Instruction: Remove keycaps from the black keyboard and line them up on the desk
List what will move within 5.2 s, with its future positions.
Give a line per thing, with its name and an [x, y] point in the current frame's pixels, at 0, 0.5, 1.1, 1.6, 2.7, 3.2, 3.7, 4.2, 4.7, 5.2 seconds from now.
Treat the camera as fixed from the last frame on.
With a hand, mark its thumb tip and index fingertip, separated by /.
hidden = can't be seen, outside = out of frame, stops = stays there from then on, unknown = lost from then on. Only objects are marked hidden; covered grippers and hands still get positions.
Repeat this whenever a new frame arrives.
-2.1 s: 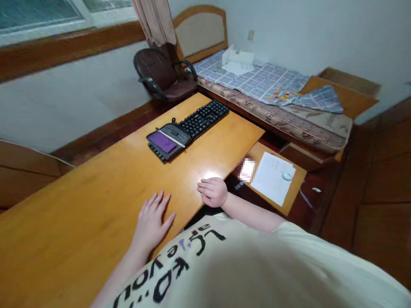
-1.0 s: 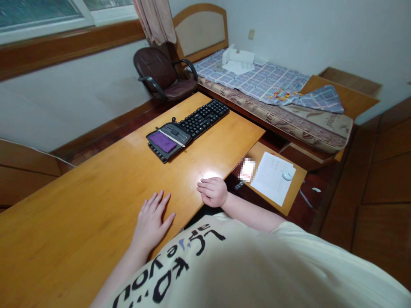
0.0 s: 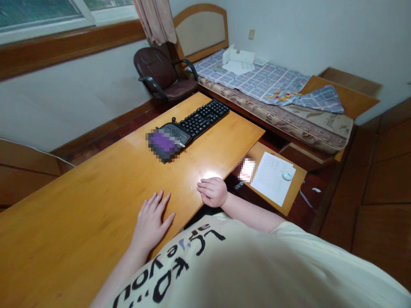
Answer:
black keyboard: [194, 126] [194, 126] [194, 126] [194, 129] [20, 246] [17, 242] outside stops
dark pouch with strap: [170, 139] [170, 139] [170, 139] [170, 139] outside outside stops
purple cloth: [163, 142] [163, 142] [163, 142] [163, 142] outside outside outside stops
thin white brush: [172, 139] [172, 139] [172, 139] [172, 139] outside outside stops
left hand: [173, 213]/[169, 195] [171, 213]/[169, 196] [152, 203]/[157, 194] [152, 162]/[148, 155] unknown
right hand: [202, 194]/[197, 191] [203, 194]/[197, 191] [214, 144]/[214, 144] [216, 108]/[223, 106] [91, 187]/[101, 192] [88, 197]/[96, 188] [133, 192]/[134, 184] [143, 192]/[145, 194] [144, 192]/[146, 193] [135, 186]/[133, 164]

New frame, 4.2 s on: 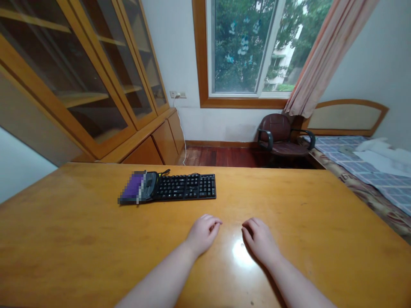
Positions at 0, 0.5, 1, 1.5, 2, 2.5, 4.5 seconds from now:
black keyboard: [170, 187] [170, 187] [170, 187] [170, 187] [170, 187] [170, 187] [191, 189]
dark pouch with strap: [140, 187] [140, 187] [140, 187] [140, 187] [140, 187] [140, 187] [159, 190]
purple cloth: [132, 187] [132, 187] [132, 187] [132, 187] [132, 187] [132, 187] [151, 188]
thin white brush: [141, 188] [141, 188] [141, 188] [141, 188] [141, 188] [141, 188] [159, 190]
wire keycap puller: [149, 183] [149, 183] [149, 183] [149, 183] [149, 183] [149, 183] [168, 186]
left hand: [218, 221]/[221, 224] [218, 221]/[221, 222] [226, 224]/[222, 202] [229, 226]/[224, 204] [229, 226]/[223, 205] [226, 224]/[223, 205] [148, 188]/[149, 190]
right hand: [246, 227]/[244, 228] [247, 228]/[245, 229] [240, 214]/[250, 195] [236, 219]/[244, 201] [236, 219]/[244, 201] [237, 219]/[244, 201] [235, 195]/[235, 185]

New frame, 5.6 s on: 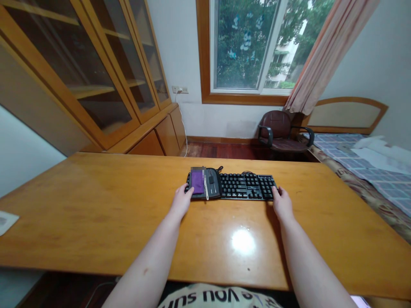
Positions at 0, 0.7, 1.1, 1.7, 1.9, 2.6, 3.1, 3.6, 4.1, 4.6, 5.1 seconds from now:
dark pouch with strap: [204, 183] [204, 183] [204, 183] [204, 183] [205, 183] [206, 184] [173, 190] [151, 191] [147, 191] stops
purple cloth: [197, 181] [197, 181] [197, 181] [197, 181] [198, 181] [200, 182] [165, 185] [143, 188] stops
thin white brush: [205, 183] [205, 181] [205, 181] [205, 181] [205, 184] [207, 186] [173, 192] [149, 192] stops
wire keycap puller: [211, 181] [211, 182] [234, 205] [233, 215] stops
left hand: [192, 188]/[189, 184] [212, 196]/[216, 193] [223, 218]/[228, 223] [217, 207]/[221, 207] [194, 185]/[191, 181] [197, 189]/[194, 184] [161, 191]/[157, 184] [139, 195]/[135, 189] [165, 189]/[164, 183] [195, 187]/[186, 180] [201, 186]/[193, 179]
right hand: [273, 187]/[278, 186] [268, 189]/[273, 183] [252, 199]/[252, 187] [234, 218]/[231, 214] [235, 216]/[232, 213] [236, 213]/[234, 212] [236, 218]/[234, 213] [236, 219]/[233, 215] [269, 187]/[272, 184] [271, 187]/[269, 188] [277, 194]/[276, 190]

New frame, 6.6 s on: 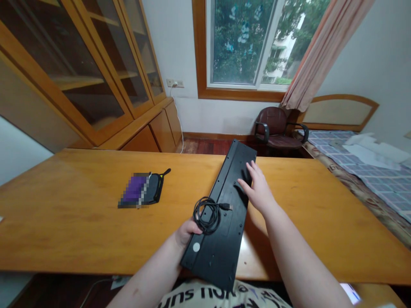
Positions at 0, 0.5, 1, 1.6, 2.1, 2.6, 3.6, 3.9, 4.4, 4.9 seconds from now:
black keyboard: [223, 210] [223, 207] [225, 209] [221, 191] [217, 186] [230, 177] [225, 181] [226, 178] [225, 183] [227, 184]
left hand: [206, 213]/[211, 209] [211, 215]/[217, 214] [211, 225]/[218, 218] [208, 221]/[218, 211] [207, 221]/[218, 200] [213, 211]/[218, 192] [172, 178]/[172, 174] [177, 181]/[175, 176] [179, 186]/[179, 181] [183, 188]/[182, 182]
right hand: [241, 180]/[248, 163] [229, 192]/[233, 172] [230, 196]/[230, 177] [223, 247]/[221, 211] [231, 244]/[221, 217] [267, 212]/[266, 200] [273, 184]/[269, 181] [268, 179]/[267, 177] stops

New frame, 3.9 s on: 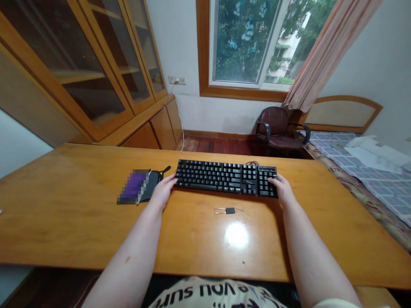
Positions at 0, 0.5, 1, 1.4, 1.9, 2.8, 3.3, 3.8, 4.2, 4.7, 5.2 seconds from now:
purple cloth: [133, 185] [133, 185] [133, 185] [133, 185] [133, 185] [135, 183] [139, 180] [184, 210] [189, 207] stops
thin white brush: [143, 187] [143, 187] [143, 187] [143, 187] [149, 181] [169, 189] [169, 189] [169, 189] [169, 187] [194, 180] [249, 191]
left hand: [177, 179]/[176, 174] [179, 184]/[179, 179] [183, 186]/[183, 181] [159, 180]/[158, 177] [148, 187]/[146, 185] [128, 186]/[119, 188] [139, 184]/[135, 182] [184, 201]/[185, 199] [172, 198]/[169, 196] [189, 199]/[186, 199] [185, 203]/[184, 202]
right hand: [269, 179]/[268, 177] [268, 177]/[264, 177] [269, 177]/[266, 176] [282, 177]/[275, 177] [281, 177]/[275, 178] [280, 177]/[274, 177] [280, 177]/[274, 177] [279, 177]/[273, 177] [280, 177]/[273, 178] [264, 181]/[259, 180] [242, 200]/[237, 200]

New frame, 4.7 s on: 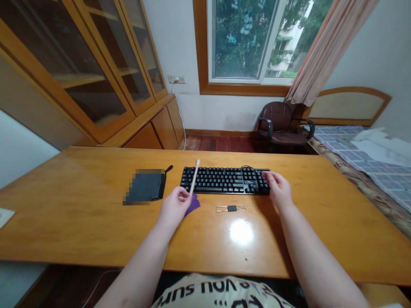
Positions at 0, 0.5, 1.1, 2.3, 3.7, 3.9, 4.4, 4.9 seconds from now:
purple cloth: [193, 204] [189, 205] [168, 179] [169, 175] stops
thin white brush: [194, 179] [249, 188] [260, 191] [245, 177] [247, 192] [255, 196] [259, 183] [256, 187]
left hand: [190, 198]/[187, 198] [187, 201]/[186, 201] [165, 179]/[166, 175] [203, 191]/[204, 179] stops
right hand: [266, 178]/[260, 177] [243, 198]/[238, 198] [264, 200]/[260, 196] [248, 187]/[245, 177] [251, 204]/[248, 197] [260, 205]/[255, 198] [271, 187]/[267, 186] [264, 194]/[260, 191]

